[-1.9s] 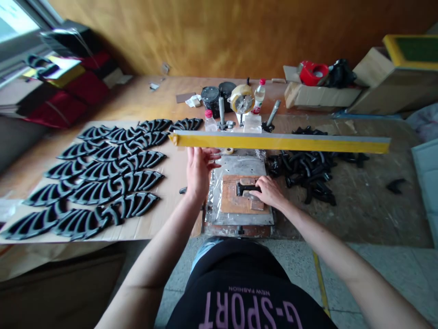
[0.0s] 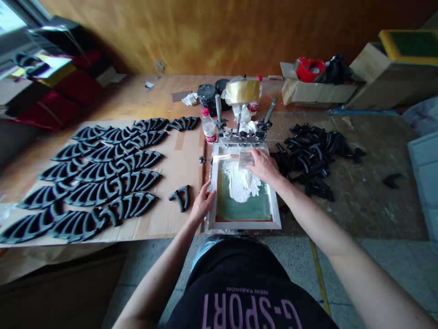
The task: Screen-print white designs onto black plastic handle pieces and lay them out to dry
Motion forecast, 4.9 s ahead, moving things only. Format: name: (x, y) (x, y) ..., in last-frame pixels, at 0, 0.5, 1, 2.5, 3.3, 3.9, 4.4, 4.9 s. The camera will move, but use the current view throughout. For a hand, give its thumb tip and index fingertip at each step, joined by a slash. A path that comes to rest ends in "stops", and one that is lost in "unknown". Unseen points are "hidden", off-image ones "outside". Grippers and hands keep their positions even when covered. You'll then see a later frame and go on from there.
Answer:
aluminium screen-printing frame with yellow edge: (244, 187) (245, 187) (250, 186) (248, 149) stops
ink-covered squeegee: (246, 160) (244, 187) (251, 123) stops
black plastic handle piece: hidden hidden hidden (230, 198) hidden hidden (229, 200) (247, 198)
crumpled white tissue: hidden hidden hidden hidden hidden (284, 127) (256, 179) (246, 188)
left hand: (216, 191)/(211, 182) (215, 191)/(212, 183) (203, 173)/(211, 173) (232, 206)/(226, 210) unknown
right hand: (250, 165)/(250, 154) (251, 190)/(245, 191) (266, 144)/(267, 132) (277, 159)/(273, 159) (256, 128)/(255, 129) (288, 129)/(286, 127) (260, 179)/(261, 179) (254, 190)/(254, 190)

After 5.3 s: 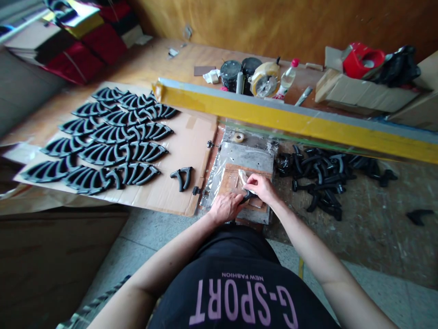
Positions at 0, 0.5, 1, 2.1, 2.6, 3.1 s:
aluminium screen-printing frame with yellow edge: (281, 117) (281, 117) (281, 117) (256, 188) stops
black plastic handle piece: (247, 196) (247, 193) (285, 189) hidden hidden hidden
crumpled white tissue: (244, 178) (243, 173) (320, 177) hidden hidden hidden
left hand: (245, 205)/(240, 202) (245, 204)/(240, 202) (280, 201)/(277, 189) (191, 199)/(207, 196) (192, 200)/(208, 194) (194, 203)/(210, 198)
right hand: (244, 187)/(249, 188) (243, 179)/(248, 183) (329, 177)/(331, 179) (284, 198)/(264, 188) (262, 237)/(261, 217) unknown

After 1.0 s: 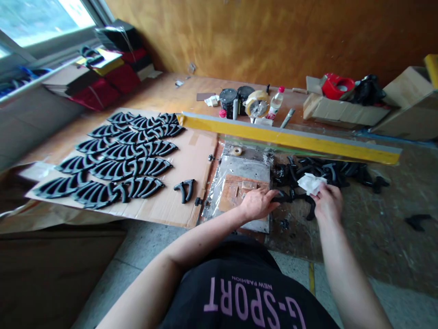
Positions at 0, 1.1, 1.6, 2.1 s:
aluminium screen-printing frame with yellow edge: (277, 139) (250, 188) (251, 179) (247, 180)
left hand: (277, 207)/(274, 195) (197, 201)/(210, 198) (197, 202)/(211, 197) (199, 204)/(212, 201)
right hand: (318, 182)/(322, 185) (278, 200)/(259, 193) (262, 241)/(259, 222) unknown

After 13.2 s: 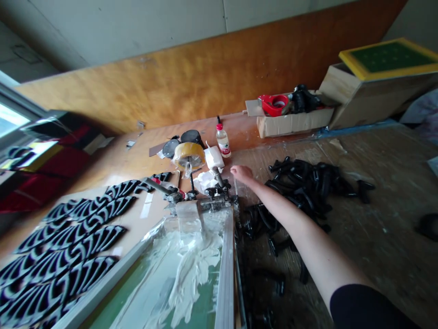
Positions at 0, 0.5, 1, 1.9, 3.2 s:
right hand: (233, 172)/(233, 172) (253, 218)/(249, 208) (272, 238)/(267, 229) (220, 280)/(213, 275) (194, 328)/(189, 295)

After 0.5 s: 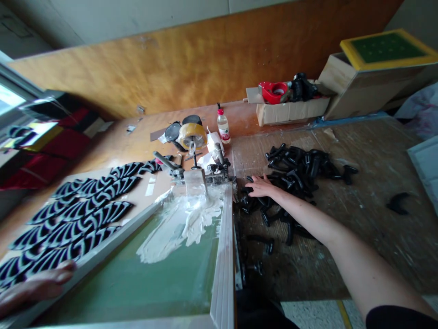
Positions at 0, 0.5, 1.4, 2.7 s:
aluminium screen-printing frame with yellow edge: hidden (152, 265) (102, 278) (138, 279)
right hand: (249, 196)/(246, 188) (265, 210)/(261, 204) (220, 238)/(214, 235) (198, 275)/(193, 252)

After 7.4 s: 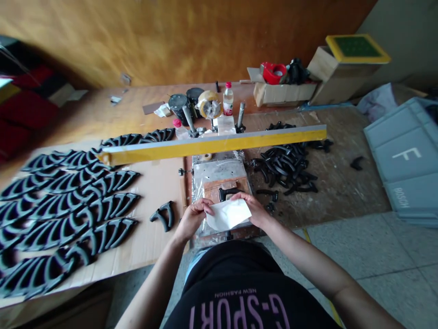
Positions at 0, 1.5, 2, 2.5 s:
white tissue sheet: (228, 214) (237, 207) (242, 198) (238, 194)
clear plastic bottle with red cap: (180, 129) hidden hidden (186, 199)
right hand: (235, 200)/(233, 198) (242, 190)/(242, 187) (246, 190)/(245, 184) (241, 190)/(242, 183)

